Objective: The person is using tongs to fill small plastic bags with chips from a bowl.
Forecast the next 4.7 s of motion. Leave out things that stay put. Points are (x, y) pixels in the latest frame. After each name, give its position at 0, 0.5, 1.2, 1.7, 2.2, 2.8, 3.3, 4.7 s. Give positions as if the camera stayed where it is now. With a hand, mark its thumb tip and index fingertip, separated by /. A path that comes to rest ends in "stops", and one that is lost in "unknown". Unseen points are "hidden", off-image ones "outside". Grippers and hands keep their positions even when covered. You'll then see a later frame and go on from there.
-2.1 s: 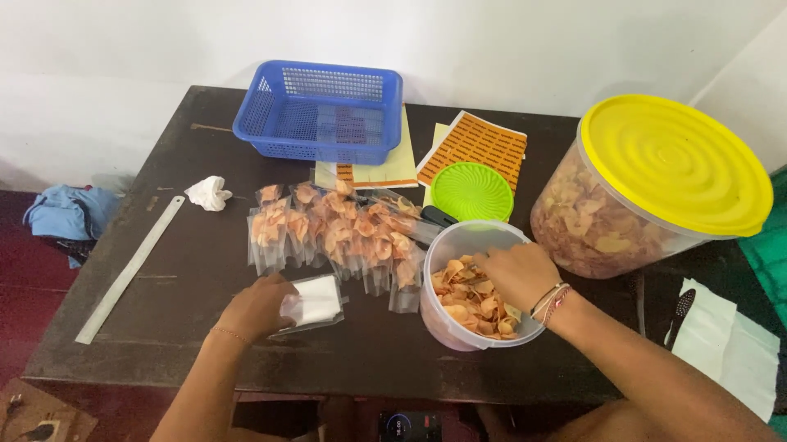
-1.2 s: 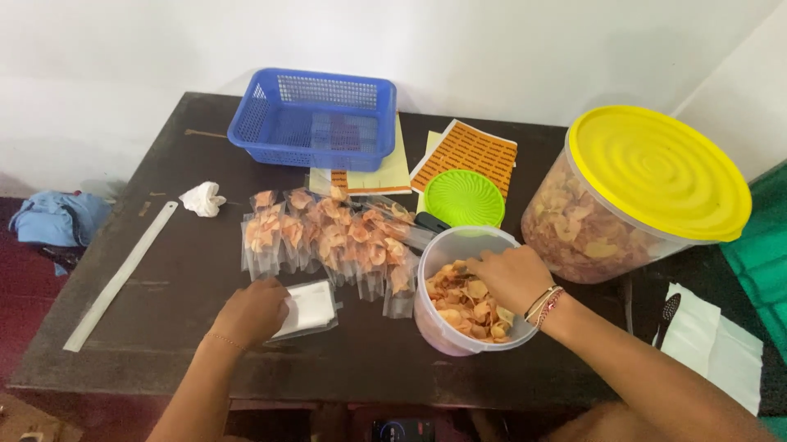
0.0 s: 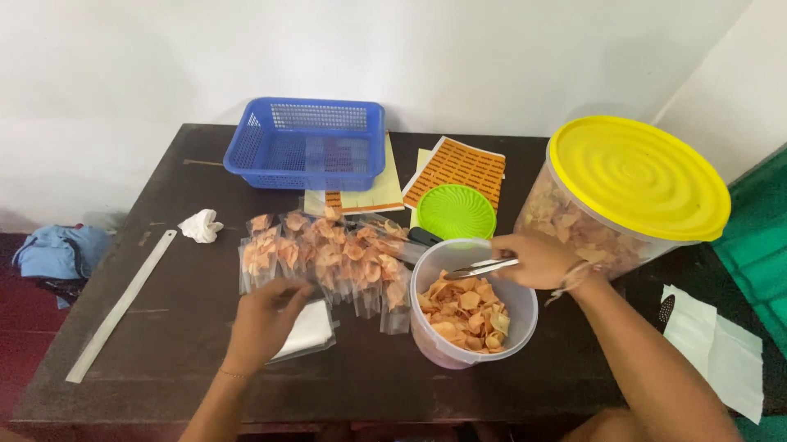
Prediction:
metal tongs: (483, 266) (522, 261) (518, 280) (521, 284) (518, 284) (515, 285) (510, 291) (488, 305)
small clear plastic bag: (290, 298) (380, 251) (355, 285) (347, 296) (368, 305) (387, 297) (401, 298) (405, 306)
left hand: (308, 292)/(310, 289) (399, 245)/(404, 240) (353, 273)/(356, 259) (364, 311)/(374, 275) (371, 300)/(389, 275) (393, 295)/(395, 301) (415, 315)/(401, 297) (412, 312)/(399, 312)
right hand: (494, 273)/(499, 266) (534, 272)/(534, 267) (531, 294)/(528, 288) (532, 298)/(531, 292) (530, 299)/(528, 293) (527, 299)/(528, 295) (520, 306)/(520, 301) (499, 319)/(499, 308)

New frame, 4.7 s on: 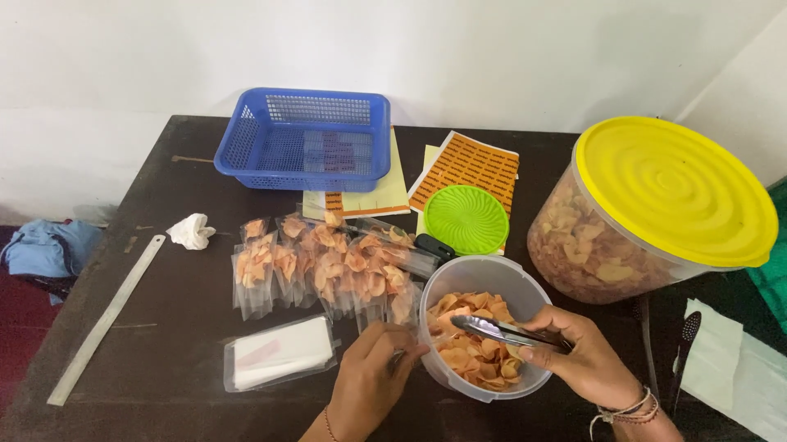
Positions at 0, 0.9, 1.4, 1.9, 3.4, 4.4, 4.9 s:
metal tongs: (507, 333) (518, 332) (516, 341) (501, 340) (450, 359) (528, 312) (511, 303)
small clear plastic bag: (416, 340) (422, 342) (426, 344) (421, 354) (383, 343) (363, 305) (357, 307)
left hand: (424, 348)/(409, 350) (425, 352)/(408, 345) (434, 358)/(426, 352) (449, 377)/(440, 332) (413, 351)/(424, 330) (383, 312)/(376, 300) (370, 290)/(365, 281)
right hand: (518, 350)/(519, 336) (529, 347)/(526, 337) (529, 354)/(530, 340) (514, 352)/(516, 344) (486, 380)/(477, 358) (551, 334)/(548, 313) (478, 299)/(459, 296)

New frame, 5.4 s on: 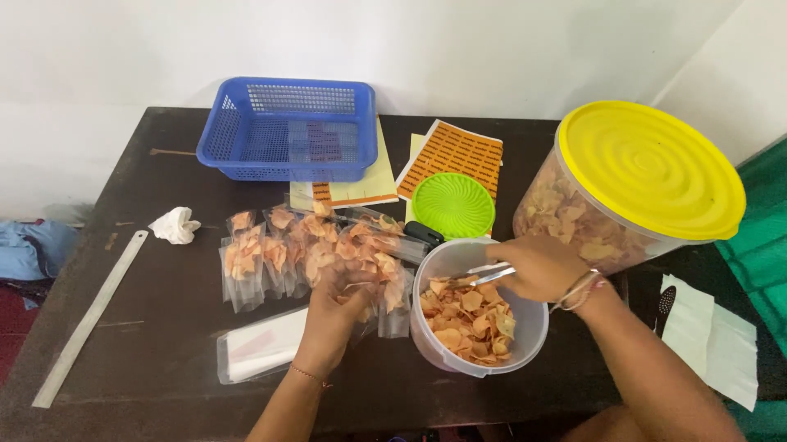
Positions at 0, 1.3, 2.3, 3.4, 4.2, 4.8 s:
metal tongs: (483, 275) (483, 297) (475, 305) (442, 315) (432, 311) (451, 301)
small clear plastic bag: (353, 292) (382, 300) (385, 304) (391, 314) (391, 311) (384, 311)
left hand: (372, 284)/(363, 266) (383, 318)/(386, 308) (381, 316)/(385, 315) (395, 321)/(396, 313) (380, 324)/(409, 284) (374, 318)/(385, 289)
right hand: (500, 279)/(496, 272) (498, 303)/(493, 288) (501, 314)/(490, 301) (461, 325)/(463, 312) (465, 322)/(449, 299) (488, 315)/(476, 285)

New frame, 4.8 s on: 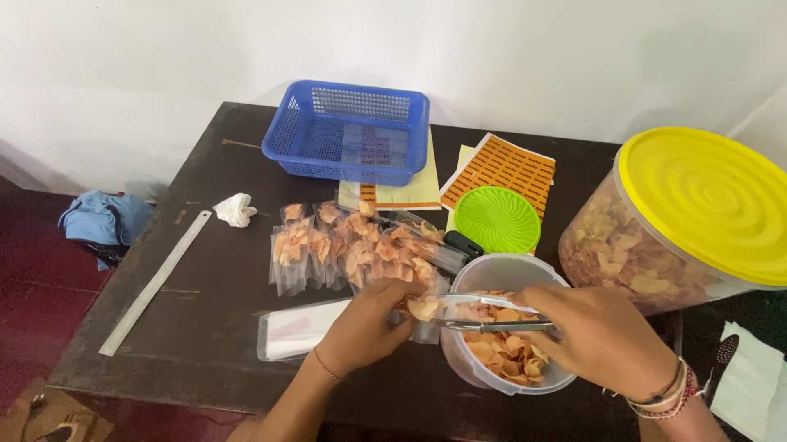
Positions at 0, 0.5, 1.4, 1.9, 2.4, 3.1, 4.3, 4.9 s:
metal tongs: (489, 314) (484, 317) (501, 311) (507, 320) (526, 307) (525, 294) (579, 301) (539, 296)
small clear plastic bag: (421, 314) (424, 316) (426, 321) (442, 341) (447, 332) (429, 323) (369, 189) (392, 207)
left hand: (409, 320)/(424, 293) (418, 323)/(434, 299) (421, 330)/(443, 305) (435, 353)/(459, 341) (429, 348)/(454, 331) (425, 336)/(440, 322) (384, 191)/(379, 185) (380, 211)/(377, 199)
right hand: (527, 334)/(517, 302) (521, 330)/(510, 310) (525, 324)/(521, 308) (525, 331)/(524, 317) (541, 320)/(535, 307) (544, 309)/(540, 297) (598, 317)/(596, 301) (563, 309)/(550, 293)

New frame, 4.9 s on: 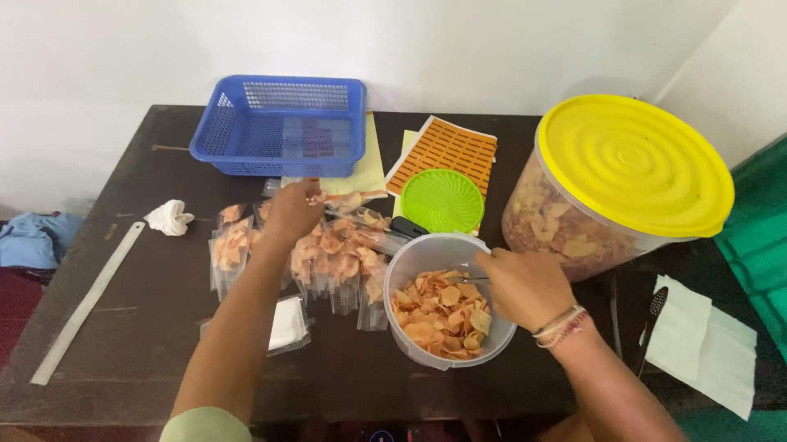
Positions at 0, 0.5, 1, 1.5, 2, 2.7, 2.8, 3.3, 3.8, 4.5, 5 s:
metal tongs: (475, 274) (470, 282) (471, 287) (470, 289) (467, 289) (468, 293) (469, 296) (468, 297) (469, 295) (452, 287) (450, 285)
small clear plastic bag: (338, 200) (311, 191) (306, 196) (303, 193) (310, 193) stops
left hand: (322, 206)/(318, 194) (362, 185)/(359, 184) (343, 210)/(349, 212) (384, 215)/(367, 211) (385, 201)/(371, 186) (329, 200)/(353, 202) (322, 214)/(347, 210) (278, 189)/(300, 183) (261, 200)/(265, 199) (268, 201)/(271, 196) (274, 191)/(278, 192)
right hand: (496, 284)/(484, 270) (494, 287)/(483, 273) (493, 293)/(484, 279) (491, 298)/(489, 283) (486, 300)/(482, 285) (491, 303)/(485, 287) (489, 308)/(481, 286) (487, 308)/(482, 286) (491, 306)/(482, 287) (476, 287)/(465, 276) (467, 279)/(458, 268)

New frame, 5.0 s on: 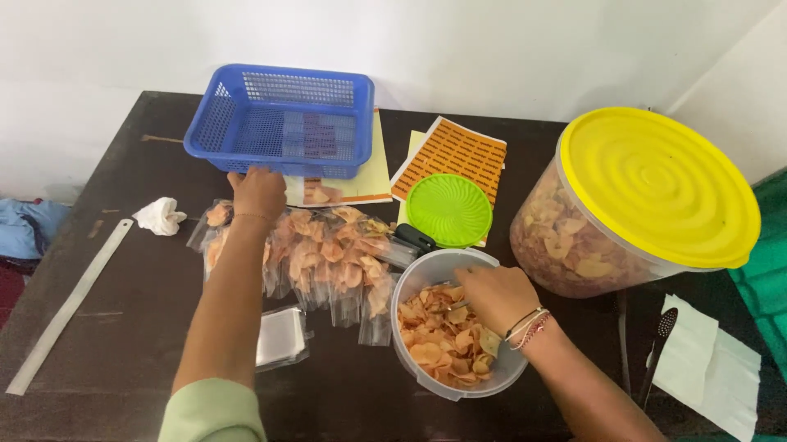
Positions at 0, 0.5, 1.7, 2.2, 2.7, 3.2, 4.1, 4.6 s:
metal tongs: (457, 301) (437, 301) (434, 302) (433, 301) (434, 301) (450, 299) (493, 287) (487, 302)
small clear plastic bag: hidden hidden hidden hidden (273, 336) (272, 337) (356, 273) (345, 296)
left hand: (273, 190)/(277, 192) (299, 209)/(299, 204) (263, 358)/(261, 332) (261, 360)/(258, 350) (256, 347)/(255, 345) (264, 332)/(265, 330) (376, 294)/(372, 280) (342, 300)/(353, 293)
right hand: (476, 296)/(466, 284) (463, 303)/(457, 288) (446, 308)/(456, 300) (459, 294)/(469, 305) (450, 300)/(460, 297) (452, 304)/(468, 293) (513, 295)/(509, 294) (501, 309)/(500, 306)

